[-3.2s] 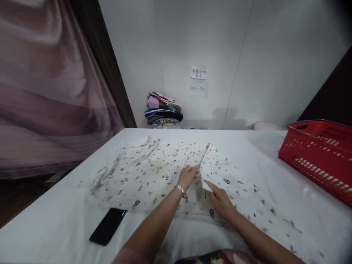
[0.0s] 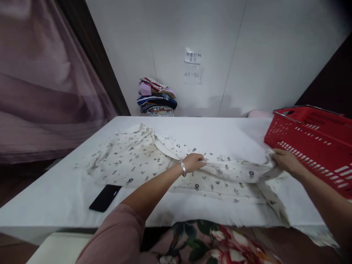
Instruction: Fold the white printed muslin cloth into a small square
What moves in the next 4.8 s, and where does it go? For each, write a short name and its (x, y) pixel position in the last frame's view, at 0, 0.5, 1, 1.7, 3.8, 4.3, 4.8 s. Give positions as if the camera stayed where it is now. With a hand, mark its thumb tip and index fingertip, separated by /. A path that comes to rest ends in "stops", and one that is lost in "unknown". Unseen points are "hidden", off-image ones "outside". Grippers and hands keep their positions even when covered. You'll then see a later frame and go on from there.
white printed muslin cloth: (184, 175) (173, 164) (179, 167) (181, 167) (206, 150) (205, 161) (202, 73)
left hand: (205, 164)/(204, 165) (208, 171)/(207, 170) (172, 157)/(178, 156) (173, 157)/(176, 158) (148, 104)/(150, 106) (167, 121)/(162, 123) (160, 25)/(155, 43)
right hand: (272, 154)/(268, 157) (207, 173)/(205, 175) (206, 184)/(207, 185) (206, 185)/(206, 187) unknown

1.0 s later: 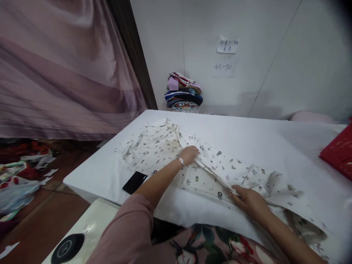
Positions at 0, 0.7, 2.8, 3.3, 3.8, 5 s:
white printed muslin cloth: (201, 167) (202, 167) (238, 157) (233, 168) (244, 63) (223, 152)
left hand: (195, 155)/(200, 155) (195, 155)/(198, 157) (180, 99)/(180, 102) (195, 119)/(189, 120) (203, 6)/(193, 30) (200, 173)/(205, 175)

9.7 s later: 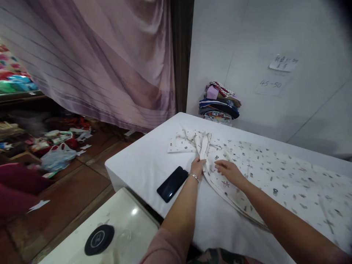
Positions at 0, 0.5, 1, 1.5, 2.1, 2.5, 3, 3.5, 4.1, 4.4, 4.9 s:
white printed muslin cloth: (264, 177) (259, 180) (258, 179) (257, 176) (227, 175) (222, 172) (231, 172) (249, 161) (244, 175) (247, 176) (247, 179)
left hand: (207, 159)/(204, 160) (203, 159)/(203, 158) (201, 157)/(203, 157) (201, 158)/(202, 158) (211, 164)/(214, 160) (215, 165)/(218, 160) (223, 175)/(225, 172) (210, 162)/(209, 166) (186, 167)/(186, 171) (183, 174)/(182, 174) (179, 174)/(180, 171)
right hand: (216, 166)/(214, 166) (208, 165)/(209, 166) (204, 165)/(201, 164) (205, 161)/(202, 162) (203, 136)/(205, 139) unknown

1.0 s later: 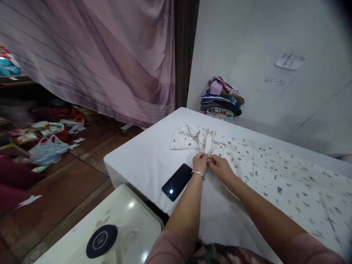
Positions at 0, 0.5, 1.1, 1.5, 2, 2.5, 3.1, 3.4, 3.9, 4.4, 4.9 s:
white printed muslin cloth: (267, 177) (266, 175) (233, 173) (229, 170) (238, 170) (259, 160) (255, 174) (260, 175) (260, 179) (259, 180) (258, 176)
left hand: (207, 154)/(208, 154) (206, 155)/(207, 155) (217, 162)/(220, 158) (222, 162)/(224, 158) (230, 173)/(232, 170) (217, 160)/(215, 163) (194, 165)/(193, 168) (191, 172)/(190, 171) (188, 172)/(187, 168) (190, 175)/(186, 168) (178, 172)/(172, 166)
right hand: (210, 162)/(207, 162) (211, 159)/(208, 159) (208, 133)/(210, 136) unknown

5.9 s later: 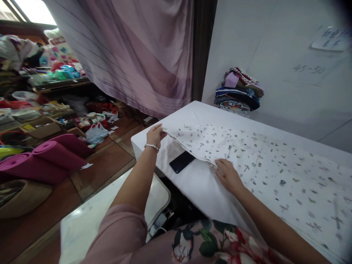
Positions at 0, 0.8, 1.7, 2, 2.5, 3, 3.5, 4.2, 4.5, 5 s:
white printed muslin cloth: (259, 165) (242, 155) (229, 150) (229, 150) (227, 150) (227, 150) (233, 156) (264, 169) (259, 170) (257, 169)
left hand: (163, 129)/(163, 124) (157, 125)/(157, 123) (154, 134)/(154, 131) (153, 135)/(153, 132) (153, 135)/(153, 132) (152, 135)/(153, 132) (149, 130)/(150, 126) (154, 126)/(155, 123) unknown
right hand: (216, 169)/(214, 161) (198, 159)/(199, 162) (192, 163)/(193, 168) (188, 164)/(188, 163) (182, 156)/(184, 158) (181, 160)/(181, 161) (199, 172)/(194, 166) (245, 198)/(240, 190) (227, 187)/(224, 181) (227, 187)/(222, 185)

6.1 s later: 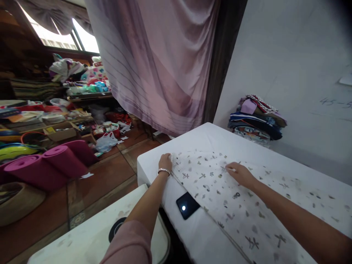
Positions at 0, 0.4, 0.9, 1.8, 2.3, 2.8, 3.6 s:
white printed muslin cloth: (245, 202) (228, 192) (223, 189) (224, 188) (224, 190) (222, 184) (214, 182)
left hand: (168, 158)/(171, 155) (166, 157)/(170, 154) (167, 157)/(170, 153) (166, 157)/(169, 153) (166, 157)/(169, 153) (163, 156)/(165, 151) (158, 157)/(159, 154)
right hand: (228, 169)/(224, 169) (204, 147)/(203, 148) (204, 140)/(201, 138) (201, 141)/(204, 147) (204, 143)/(206, 141) (216, 127)/(217, 125) (190, 147)/(187, 146)

